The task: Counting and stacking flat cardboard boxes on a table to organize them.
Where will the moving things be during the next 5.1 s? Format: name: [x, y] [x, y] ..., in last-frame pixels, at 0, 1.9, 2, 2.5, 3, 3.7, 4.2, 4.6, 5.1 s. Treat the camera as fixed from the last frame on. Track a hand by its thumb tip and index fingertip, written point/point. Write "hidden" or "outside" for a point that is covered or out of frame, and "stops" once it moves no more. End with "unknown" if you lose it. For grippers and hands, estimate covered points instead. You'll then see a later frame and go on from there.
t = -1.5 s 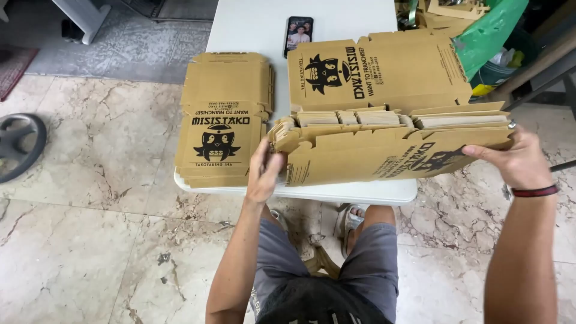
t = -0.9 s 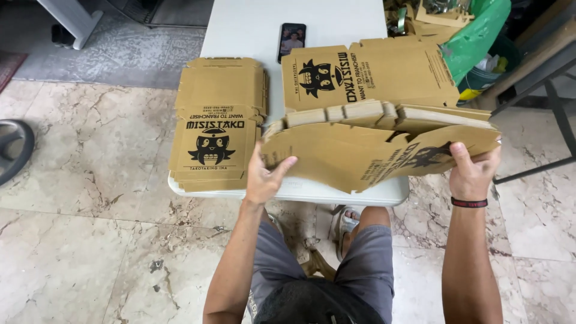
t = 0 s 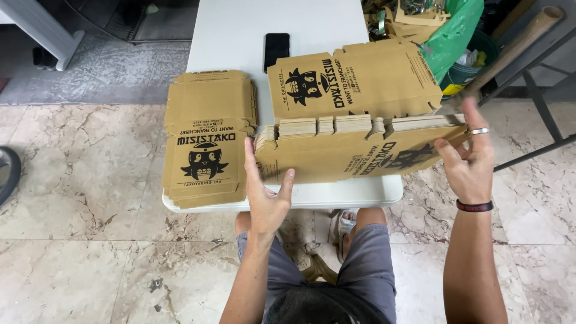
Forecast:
bundle of flat cardboard boxes: [362, 148] [345, 259] [327, 275] [281, 276] [296, 280] [305, 287] [310, 292] [308, 305] [311, 313]
left hand: [290, 169]/[246, 139] [287, 275]/[252, 256] [284, 287]/[261, 269] [238, 280]/[239, 269] [234, 293]/[234, 279] [294, 240]/[291, 224] [296, 249]/[283, 269] [275, 256]/[276, 278] [270, 276]/[269, 294]
right hand: [439, 141]/[467, 100] [409, 278]/[425, 274] [377, 276]/[397, 285] [311, 236]/[321, 214] [300, 238]/[327, 242] [302, 273]/[324, 262] [290, 278]/[307, 270] [300, 308]/[309, 282] outside/[346, 314]

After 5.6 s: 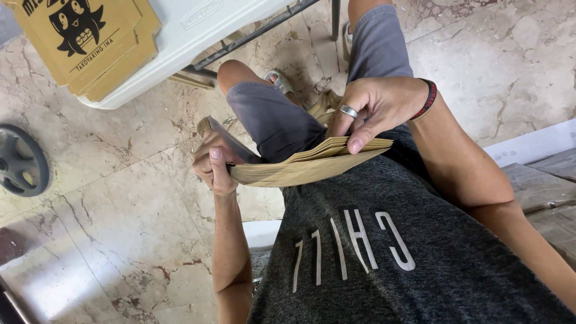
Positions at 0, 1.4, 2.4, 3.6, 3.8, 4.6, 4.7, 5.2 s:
bundle of flat cardboard boxes: [292, 165] [297, 154] [291, 144] [287, 147] [290, 145] [285, 147] [285, 145] [288, 143]
right hand: [347, 151]/[328, 150] [340, 135]/[311, 109] [333, 113]/[315, 90] [336, 142]/[317, 121] [336, 141]/[316, 120] [338, 149]/[312, 125] [337, 145]/[314, 123] [328, 123]/[305, 106]

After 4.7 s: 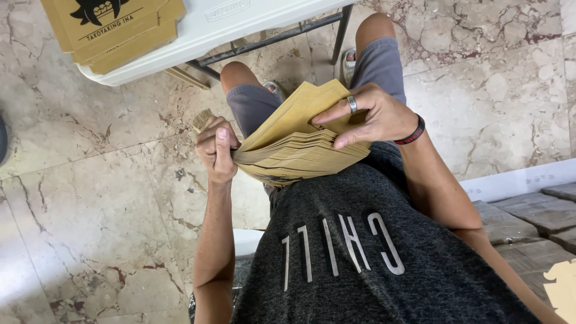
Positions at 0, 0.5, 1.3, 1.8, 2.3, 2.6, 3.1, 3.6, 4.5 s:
right hand: [339, 147]/[321, 123] [334, 126]/[316, 104] [336, 147]/[320, 118] [336, 133]/[322, 119] [333, 153]/[320, 119] [334, 148]/[319, 116] [334, 142]/[322, 115] [333, 157]/[306, 114] [332, 130]/[301, 123]

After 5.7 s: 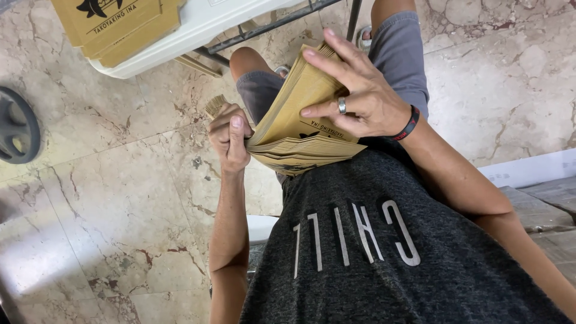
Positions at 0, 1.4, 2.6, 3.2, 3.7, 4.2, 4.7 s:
right hand: [327, 103]/[301, 114] [323, 154]/[302, 113] [322, 156]/[297, 115] [310, 128]/[297, 91] [317, 156]/[293, 119] [317, 144]/[294, 116] [307, 118]/[288, 124]

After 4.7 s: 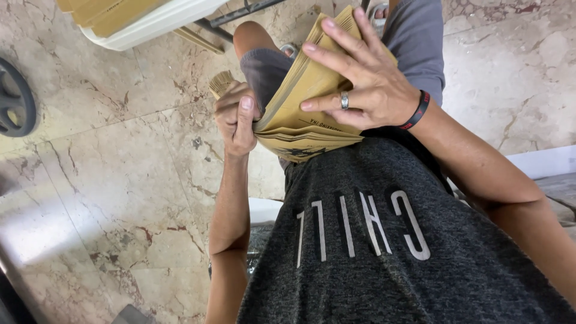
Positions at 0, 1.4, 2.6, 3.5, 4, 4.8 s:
bundle of flat cardboard boxes: [304, 102] [313, 91] [307, 93] [292, 68] [292, 68] [314, 84]
flat printed cardboard box sheet: hidden hidden hidden [136, 117] outside outside
left hand: [247, 98]/[258, 123] [269, 61]/[275, 91] outside/[335, 34] [89, 43]/[91, 47] [75, 98]/[102, 91] [256, 80]/[244, 91]
right hand: [317, 100]/[296, 105] [329, 96]/[325, 84] [367, 49]/[378, 69] [269, 114]/[259, 113] outside/[143, 6] [395, 51]/[425, 49]

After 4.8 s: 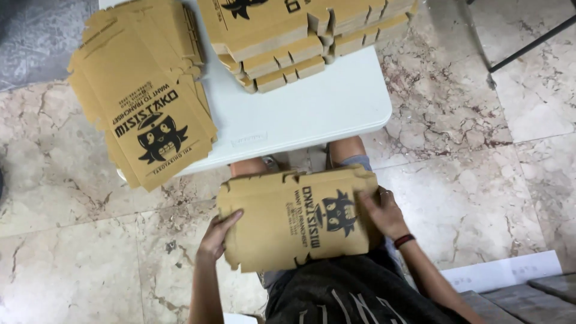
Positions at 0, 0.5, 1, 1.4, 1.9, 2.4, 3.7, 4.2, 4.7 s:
bundle of flat cardboard boxes: [299, 219] [309, 230] [299, 83] [294, 82] [297, 69] [295, 69] outside outside outside
left hand: [249, 207]/[236, 210] [240, 240]/[229, 225] [204, 115]/[183, 90] [208, 124]/[172, 94] [217, 133]/[175, 105] [210, 137]/[185, 115] outside outside outside
right hand: [356, 193]/[377, 189] [377, 199]/[380, 189] [402, 80]/[416, 54] [403, 81]/[427, 43] [411, 73]/[478, 8] [413, 76]/[454, 10] outside outside outside

